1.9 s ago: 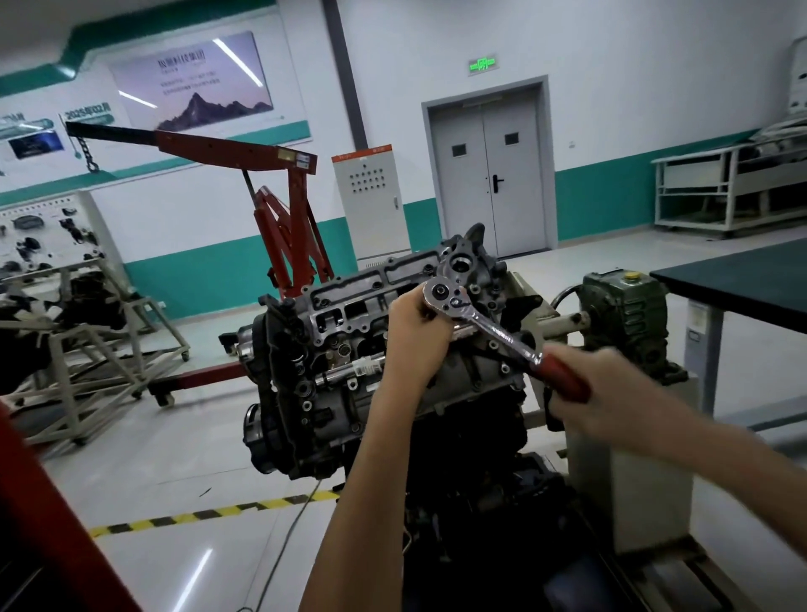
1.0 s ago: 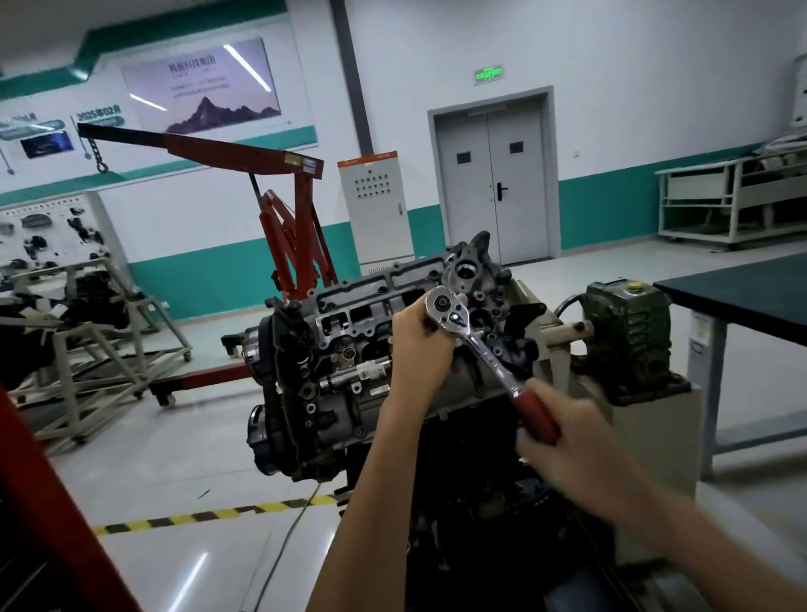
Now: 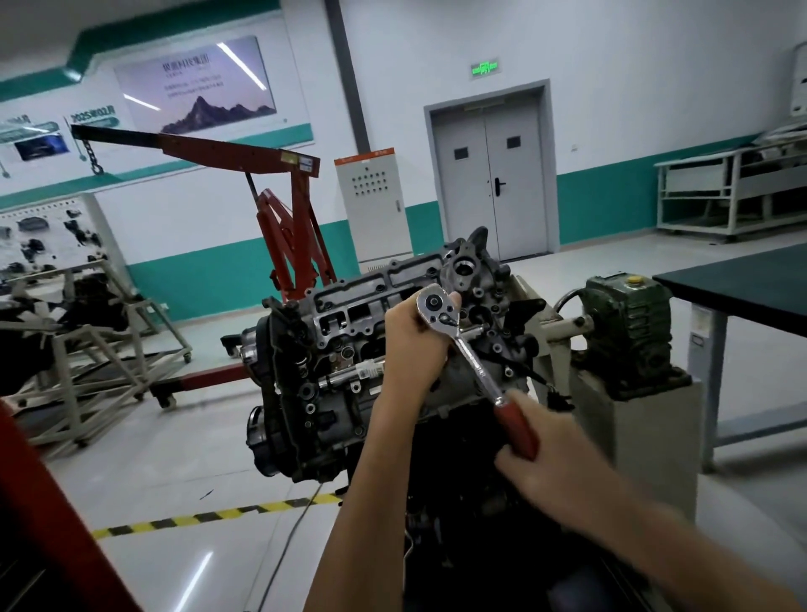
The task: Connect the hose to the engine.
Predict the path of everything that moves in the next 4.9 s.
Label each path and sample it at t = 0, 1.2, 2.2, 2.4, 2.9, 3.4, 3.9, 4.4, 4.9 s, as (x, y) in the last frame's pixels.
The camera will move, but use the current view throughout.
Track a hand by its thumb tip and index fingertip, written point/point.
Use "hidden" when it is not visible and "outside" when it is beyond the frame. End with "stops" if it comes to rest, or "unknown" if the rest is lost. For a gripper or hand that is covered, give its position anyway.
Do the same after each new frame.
red-handled ratchet wrench: (483, 375) (450, 384) (520, 335) (484, 375) (516, 342) (486, 370) (457, 385) (503, 362) (511, 338)
left hand: (458, 296)/(437, 325) (463, 292)/(458, 322) (456, 302)/(456, 324) (462, 296)/(459, 321) (454, 297)/(460, 324) (457, 294)/(438, 324) (466, 290)/(451, 319) (459, 298)/(450, 326) (453, 301)/(444, 324)
right hand: (496, 453)/(497, 431) (423, 468)/(429, 450) (559, 386)/(550, 373) (486, 453)/(493, 436) (553, 394)/(546, 378) (506, 450)/(503, 432) (435, 462)/(440, 443) (528, 427)/(528, 410) (553, 396)/(547, 379)

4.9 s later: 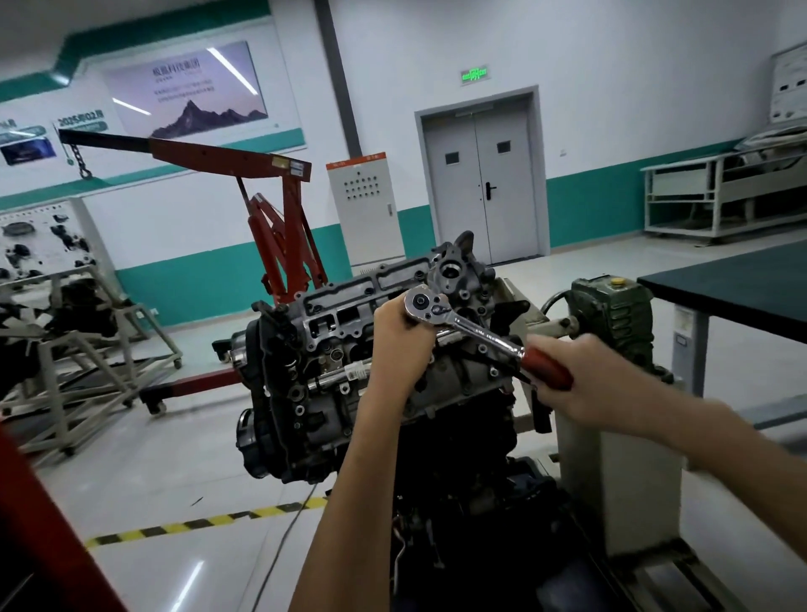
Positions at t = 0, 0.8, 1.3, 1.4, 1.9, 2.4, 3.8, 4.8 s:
red-handled ratchet wrench: (492, 338) (493, 340) (492, 352) (506, 329) (468, 375) (445, 380) (438, 379) (500, 339)
left hand: (437, 303)/(428, 325) (435, 305)/(431, 322) (443, 302)/(433, 326) (443, 305)/(450, 321) (450, 294)/(445, 323) (444, 295)/(431, 323) stops
right hand: (533, 394)/(526, 377) (531, 388)/(525, 373) (524, 416)/(509, 394) (545, 375)/(529, 351) (472, 456)/(472, 437) (434, 466)/(437, 431) (423, 462)/(428, 431) (544, 394)/(523, 377)

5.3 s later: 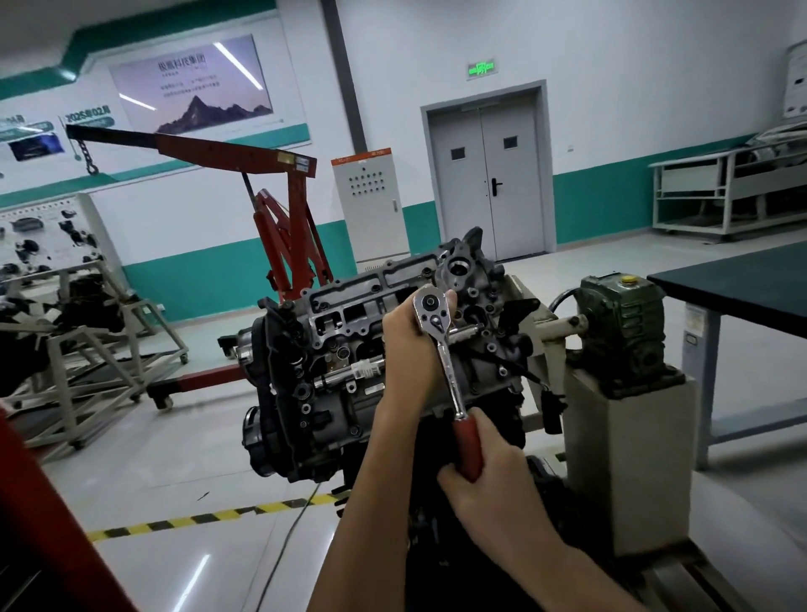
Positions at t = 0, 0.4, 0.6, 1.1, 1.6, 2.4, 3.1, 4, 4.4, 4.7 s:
red-handled ratchet wrench: (451, 381) (501, 351) (445, 381) (499, 351) (505, 355) (508, 323) (512, 323) (475, 368) (504, 344) (481, 366)
left hand: (453, 291)/(434, 323) (447, 300)/(442, 327) (451, 290)/(435, 322) (446, 301)/(436, 327) (455, 298)/(451, 323) (448, 306)/(445, 327) (453, 301)/(437, 324) (450, 291)/(443, 324) (450, 303)/(441, 329) (454, 295)/(446, 324)
right hand: (440, 467)/(441, 435) (538, 412)/(526, 393) (426, 467)/(431, 447) (532, 414)/(523, 392) (538, 424)/(524, 408) (533, 364)/(563, 367) (543, 360)/(553, 363) (479, 434)/(492, 438) (533, 401)/(535, 399) (487, 434)/(500, 436)

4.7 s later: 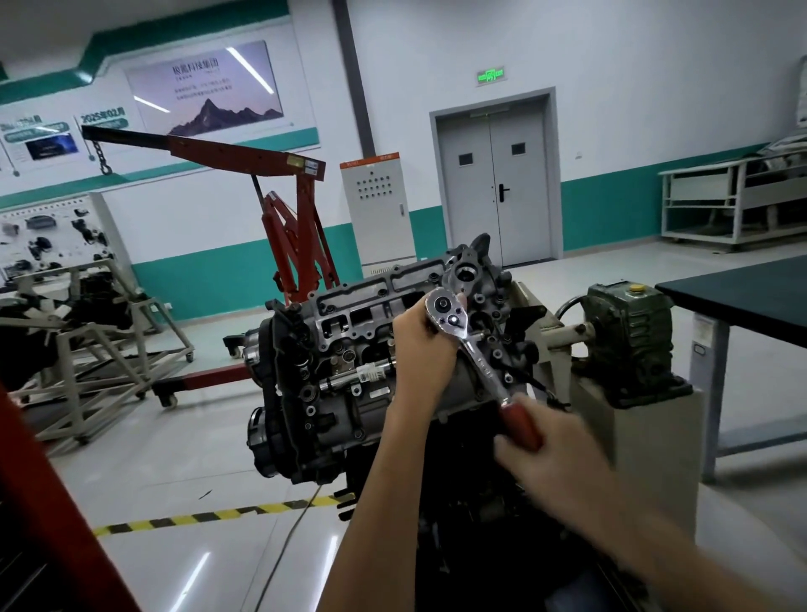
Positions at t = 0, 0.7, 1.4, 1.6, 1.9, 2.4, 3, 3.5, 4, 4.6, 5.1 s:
red-handled ratchet wrench: (487, 371) (474, 378) (471, 382) (463, 382) (507, 351) (511, 353) (486, 373) (458, 385) (509, 355) (514, 337) (501, 365)
right hand: (492, 439)/(505, 442) (471, 451)/(486, 457) (458, 460)/(462, 454) (449, 465)/(457, 463) (537, 408)/(539, 403) (545, 421)/(536, 415) (496, 450)/(504, 445) (438, 464)/(447, 451) (533, 416)/(535, 404) (552, 383)/(549, 375) (528, 440)/(521, 428)

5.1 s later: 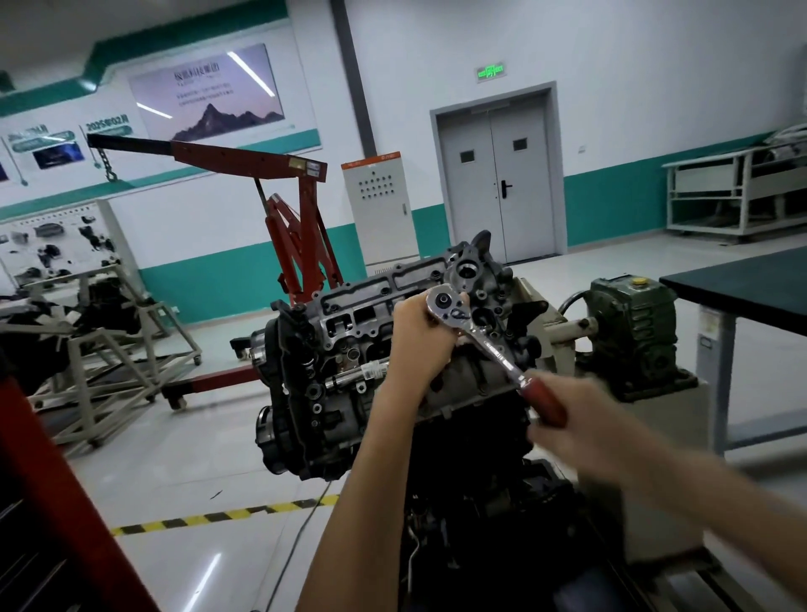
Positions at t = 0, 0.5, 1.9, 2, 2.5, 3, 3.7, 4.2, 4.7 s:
red-handled ratchet wrench: (502, 360) (450, 380) (455, 380) (472, 375) (462, 378) (512, 342) (506, 347) (514, 342) (453, 378)
left hand: (462, 299)/(447, 326) (460, 292)/(441, 324) (464, 294)/(447, 323) (464, 293)/(448, 325) (462, 294)/(443, 327) (457, 307)/(466, 319) (457, 306)/(457, 326) (464, 300)/(467, 321) (462, 293)/(452, 322)
right hand: (530, 432)/(522, 421) (429, 464)/(430, 445) (427, 447)/(453, 457) (456, 446)/(481, 451) (448, 441)/(461, 456) (534, 386)/(546, 391) (530, 400)/(535, 396) (546, 399)/(547, 398) (432, 448)/(434, 442)

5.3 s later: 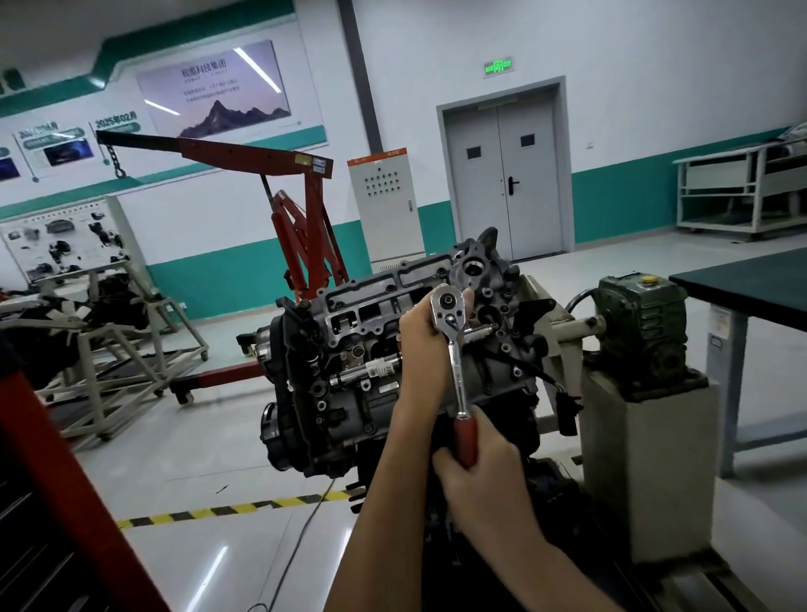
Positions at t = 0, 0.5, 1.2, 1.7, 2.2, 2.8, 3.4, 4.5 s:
red-handled ratchet wrench: (459, 380) (503, 351) (513, 351) (529, 339) (471, 380) (459, 379) (481, 373) (523, 330)
left hand: (472, 293)/(453, 321) (458, 297)/(447, 326) (464, 300)/(469, 322) (471, 302)/(480, 321) (464, 292)/(445, 324) (469, 288)/(454, 320) (472, 294)/(468, 321) (470, 297)/(460, 323)
right hand: (437, 452)/(440, 447) (527, 416)/(530, 408) (540, 417)/(538, 406) (563, 395)/(551, 389) (447, 451)/(465, 451) (434, 441)/(442, 450) (470, 434)/(482, 429) (558, 378)/(548, 373)

